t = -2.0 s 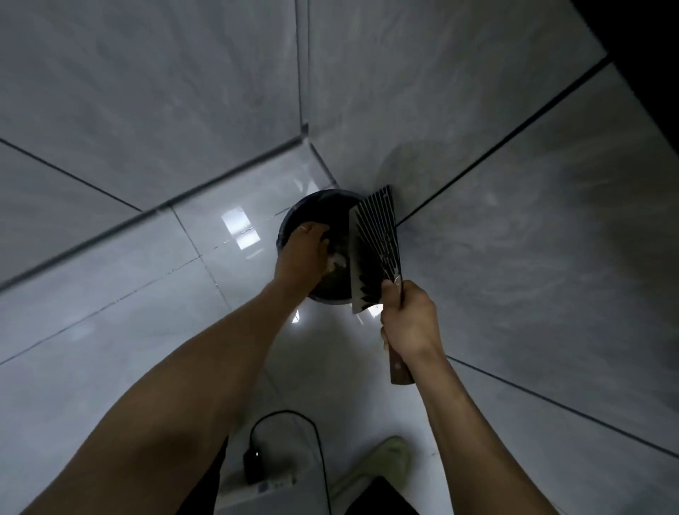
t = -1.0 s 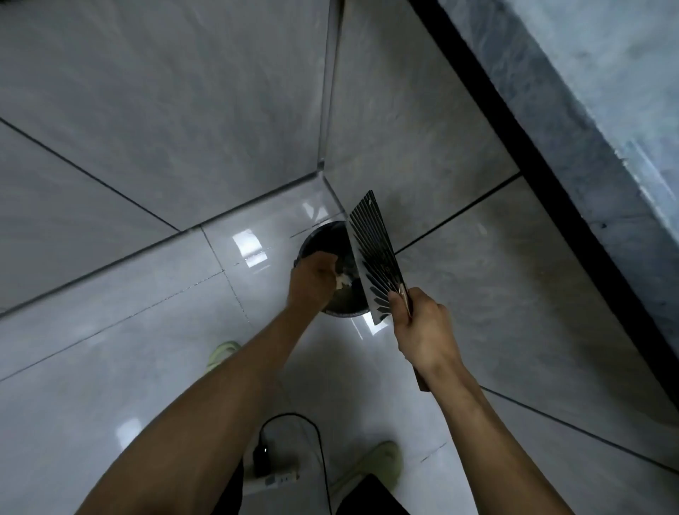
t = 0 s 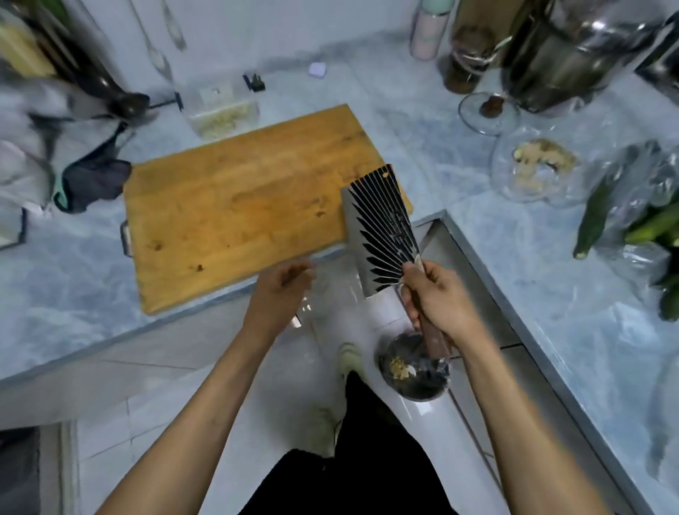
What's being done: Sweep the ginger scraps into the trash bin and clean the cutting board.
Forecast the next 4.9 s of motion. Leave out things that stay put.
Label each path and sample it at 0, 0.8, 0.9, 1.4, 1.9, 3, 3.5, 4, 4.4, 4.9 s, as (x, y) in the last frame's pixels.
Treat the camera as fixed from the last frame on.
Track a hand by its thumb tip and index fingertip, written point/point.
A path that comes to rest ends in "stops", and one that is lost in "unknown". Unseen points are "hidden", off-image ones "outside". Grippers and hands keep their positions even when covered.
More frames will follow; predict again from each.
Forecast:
cleaver with black striped blade and wooden handle: (386, 238) (402, 146) stops
dark gray and green cleaning cloth: (93, 178) (93, 178) (93, 178) (93, 178) (93, 178) (209, 249) (184, 203) (210, 223) (229, 251) (244, 196)
left hand: (310, 272)/(316, 268) (357, 154)/(365, 155) (352, 150)/(361, 151) (262, 144)/(266, 141) (120, 194)/(128, 190) (141, 241)/(138, 229) (108, 267)/(106, 260) (140, 214)/(137, 207) (174, 213)/(165, 201) (182, 187)/(174, 186)
right hand: (405, 264)/(403, 285) (423, 147)/(424, 151) (419, 147)/(422, 153) (324, 122)/(330, 126) (202, 137)/(211, 140) (180, 226)/(159, 189) (174, 178)/(149, 163) (188, 195)/(183, 176) (214, 214)/(210, 206) (236, 167)/(240, 171)

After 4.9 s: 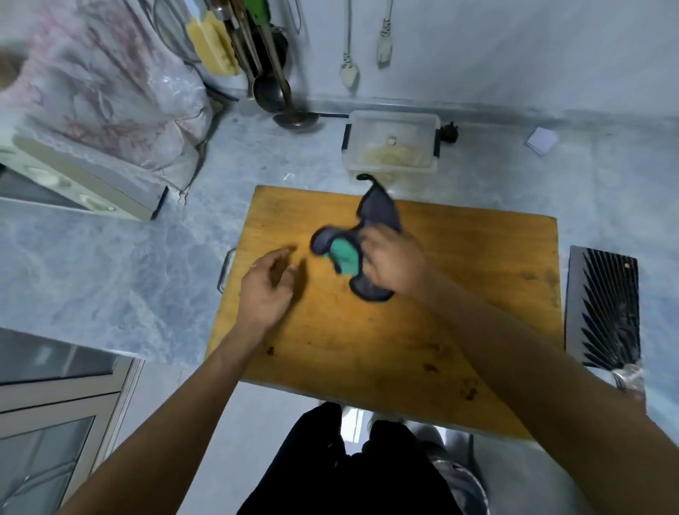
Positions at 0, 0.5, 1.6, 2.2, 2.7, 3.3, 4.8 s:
dark gray and green cleaning cloth: (363, 246) (444, 237) (509, 327) (321, 288) (198, 249) (195, 212) (340, 152)
clear plastic container with black latches: (390, 147) (390, 147) (390, 147) (390, 147) (390, 147) (390, 147) (447, 119)
left hand: (294, 264)/(289, 251) (349, 254)/(347, 242) (376, 285)/(375, 274) (213, 306)/(217, 298) (116, 300)/(125, 285) (228, 242)/(229, 203) (341, 183)/(341, 160)
right hand: (364, 257)/(367, 252) (440, 250)/(443, 249) (500, 347)/(502, 331) (306, 306)/(315, 300) (197, 254)/(215, 249) (276, 186)/(276, 186) (485, 141)/(483, 162)

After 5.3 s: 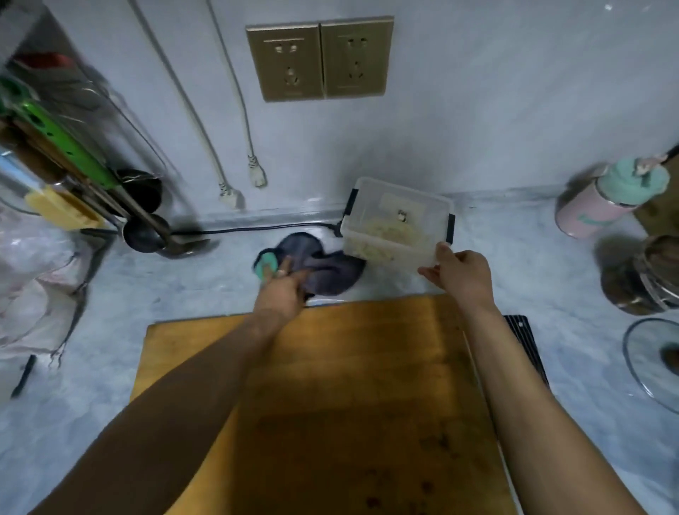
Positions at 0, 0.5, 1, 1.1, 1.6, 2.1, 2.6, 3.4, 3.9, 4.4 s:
cleaver with black striped blade and wooden handle: (528, 356) (528, 356) (528, 356) (528, 356) (528, 356) (528, 356) (506, 380) (626, 354) (618, 384) (649, 398)
dark gray and green cleaning cloth: (310, 269) (345, 284) (345, 284) (345, 284) (363, 264) (467, 256) (465, 257) (589, 431) (585, 485) outside
clear plastic container with black latches: (397, 225) (364, 226) (248, 254) (252, 260) (251, 266) stops
left hand: (301, 287)/(307, 268) (311, 287)/(323, 270) (199, 265)/(210, 288) (203, 270)/(214, 290) (310, 289)/(309, 271) (374, 303)/(372, 287) (465, 291)/(450, 254) (524, 433)/(522, 415) (512, 441)/(543, 461) (513, 482)/(538, 509)
right hand: (440, 244)/(445, 272) (411, 244)/(419, 271) (293, 254)/(298, 268) (314, 260)/(324, 265) (351, 287)/(353, 260) (435, 275)/(438, 254) (532, 383)/(544, 353) (663, 421)/(644, 428) (646, 441)/(637, 457) (660, 456)/(649, 460)

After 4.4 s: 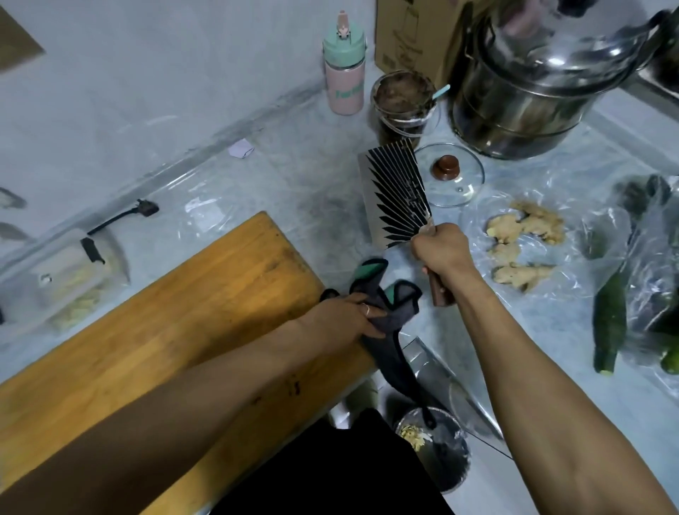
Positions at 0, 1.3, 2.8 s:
cleaver with black striped blade and wooden handle: (399, 204) (329, 258) (119, 420)
dark gray and green cleaning cloth: (382, 313) (196, 346) outside
left hand: (355, 320)/(384, 327) (224, 361)/(228, 344) outside
right hand: (421, 239)/(419, 246) (322, 287)/(325, 278) outside

